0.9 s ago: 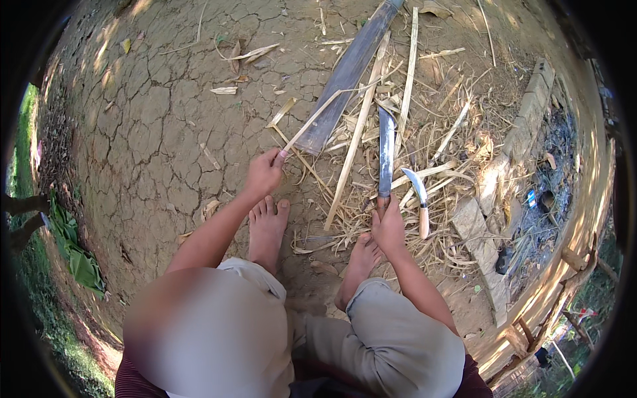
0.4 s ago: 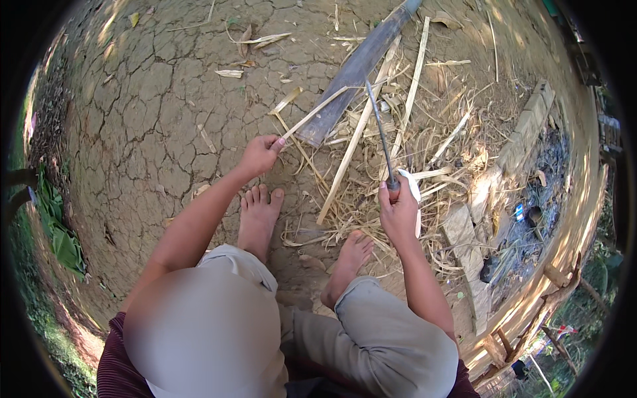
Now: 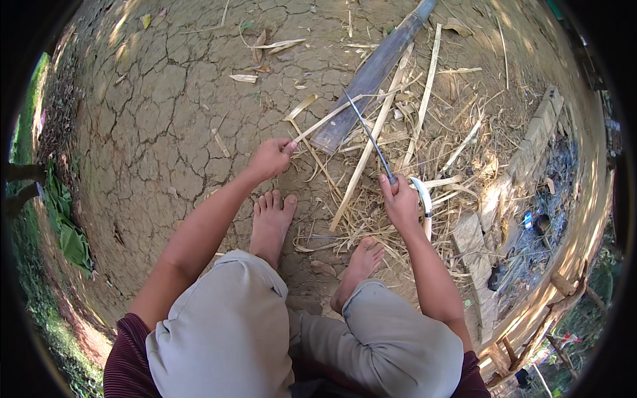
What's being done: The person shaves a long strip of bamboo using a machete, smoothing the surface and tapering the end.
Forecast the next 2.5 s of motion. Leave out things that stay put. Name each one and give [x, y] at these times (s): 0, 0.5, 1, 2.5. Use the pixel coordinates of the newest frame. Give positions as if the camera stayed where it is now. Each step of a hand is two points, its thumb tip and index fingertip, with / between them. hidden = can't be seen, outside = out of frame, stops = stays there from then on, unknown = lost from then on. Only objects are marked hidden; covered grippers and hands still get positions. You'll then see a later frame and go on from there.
machete with wooden handle: [373, 142] [402, 97] [373, 141] [388, 183]
right hand: [381, 177]/[391, 189] [397, 170]/[400, 166] [383, 174]/[390, 191] [423, 226]/[434, 222]

